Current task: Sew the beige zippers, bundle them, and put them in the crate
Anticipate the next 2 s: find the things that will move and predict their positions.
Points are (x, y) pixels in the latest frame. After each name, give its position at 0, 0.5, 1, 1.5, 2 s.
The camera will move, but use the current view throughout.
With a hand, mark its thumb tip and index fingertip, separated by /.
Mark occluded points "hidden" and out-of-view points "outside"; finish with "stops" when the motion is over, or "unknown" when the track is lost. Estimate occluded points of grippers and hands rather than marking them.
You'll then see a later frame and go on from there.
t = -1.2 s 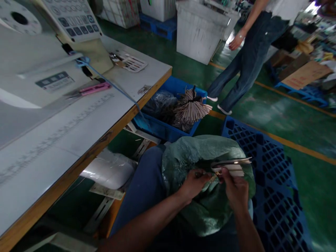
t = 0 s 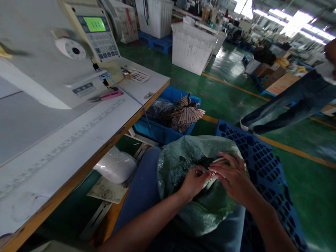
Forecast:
left hand: (213, 171)/(210, 177) (214, 173)/(210, 178) (215, 169)/(210, 176) (216, 176)/(215, 176) (214, 174)/(214, 171)
right hand: (219, 175)/(210, 168) (219, 175)/(214, 173) (220, 172)/(217, 171) stops

